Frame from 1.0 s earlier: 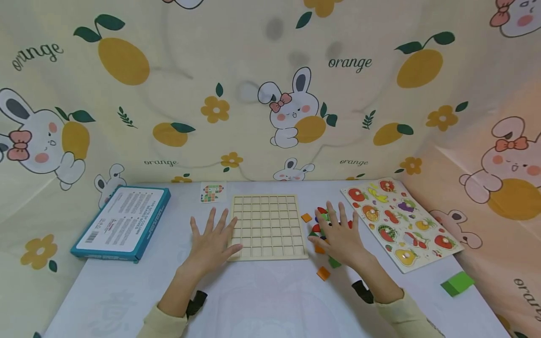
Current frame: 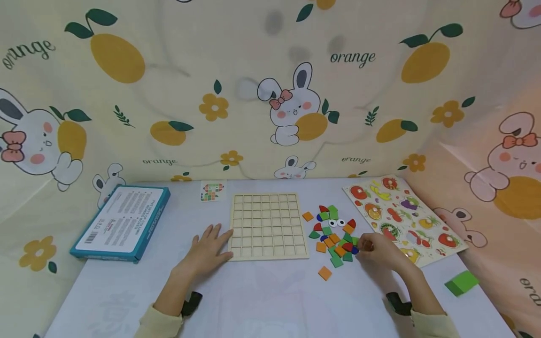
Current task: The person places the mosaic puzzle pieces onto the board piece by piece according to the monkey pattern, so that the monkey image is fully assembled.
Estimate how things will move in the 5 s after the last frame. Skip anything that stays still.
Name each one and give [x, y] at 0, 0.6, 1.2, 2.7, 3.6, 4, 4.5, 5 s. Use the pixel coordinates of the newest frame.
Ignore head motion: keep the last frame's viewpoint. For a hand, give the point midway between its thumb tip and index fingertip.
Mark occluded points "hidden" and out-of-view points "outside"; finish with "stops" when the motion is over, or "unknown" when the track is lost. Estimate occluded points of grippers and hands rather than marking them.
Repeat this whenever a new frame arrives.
blue semicircle tile: [355, 251] [355, 250] [356, 249] [294, 213] stops
left hand: [237, 242] [231, 227] [239, 237] [239, 238] unknown
right hand: [362, 252] [360, 252] [359, 252] [297, 210] [300, 212] [310, 210] [334, 236] [339, 238]

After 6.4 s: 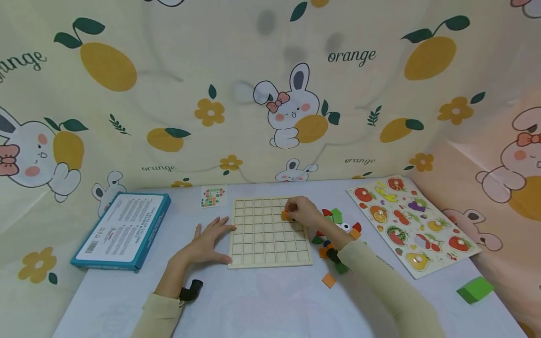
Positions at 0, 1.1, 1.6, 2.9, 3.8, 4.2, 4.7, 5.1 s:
red quarter-circle tile: [357, 227] hidden [358, 227] [313, 202] [285, 208] stops
right hand: [291, 214] [317, 207] [361, 220] [317, 201] [288, 208] [301, 202] [338, 221] [333, 232]

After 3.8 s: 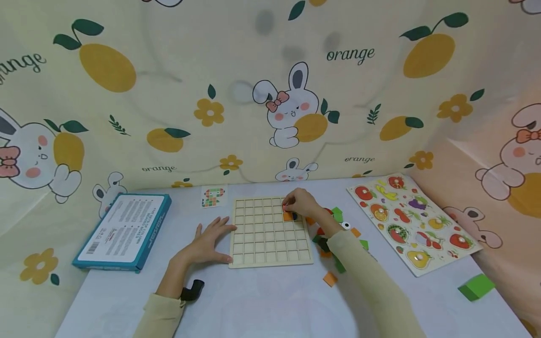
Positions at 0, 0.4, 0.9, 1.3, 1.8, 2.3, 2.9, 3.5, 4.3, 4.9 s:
red quarter-circle tile: [355, 258] [355, 258] [355, 258] [355, 258] [355, 258] [355, 256] [307, 227] [287, 224] stops
right hand: [288, 207] [301, 201] [338, 219] [334, 230] [354, 255] [353, 258] [311, 226] [294, 223] stops

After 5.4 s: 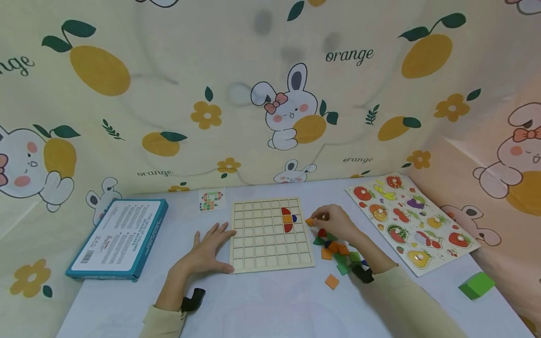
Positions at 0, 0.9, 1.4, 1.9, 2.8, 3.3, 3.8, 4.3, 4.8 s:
green square tile: [344, 269] [344, 269] [345, 268] [312, 245] [278, 227] stops
white round eye tile: [346, 227] [346, 227] [346, 227] [346, 227] [346, 227] [346, 227] [346, 227] [346, 227] [309, 209]
right hand: [317, 222] [345, 268] [346, 268] [316, 244] [282, 227] [294, 221] [348, 221] [348, 224] [312, 209]

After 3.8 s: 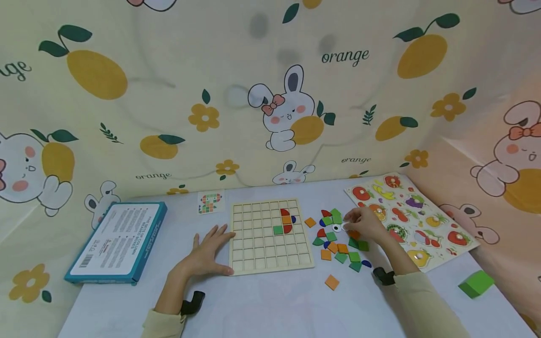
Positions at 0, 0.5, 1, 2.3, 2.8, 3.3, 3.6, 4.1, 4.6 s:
white round eye tile: [345, 227] [345, 227] [308, 210] [276, 220] stops
green square tile: [337, 221] [337, 221] [337, 221] [337, 221] [337, 221] [337, 221] [337, 221] [337, 223] [314, 213]
right hand: [347, 222] [347, 224] [311, 210] [281, 220] [302, 204] [341, 215] [344, 221] [339, 222] [319, 211]

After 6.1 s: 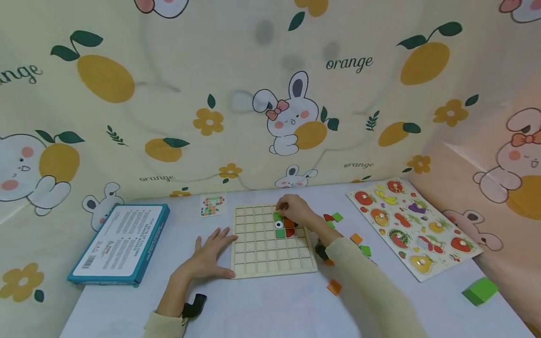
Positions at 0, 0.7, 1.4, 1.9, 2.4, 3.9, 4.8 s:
green square tile: [356, 251] [356, 251] [365, 254] [319, 232] [275, 215] [266, 218] [267, 219]
right hand: [283, 212] [344, 241] [359, 262] [323, 231] [279, 212] [270, 218] [294, 207]

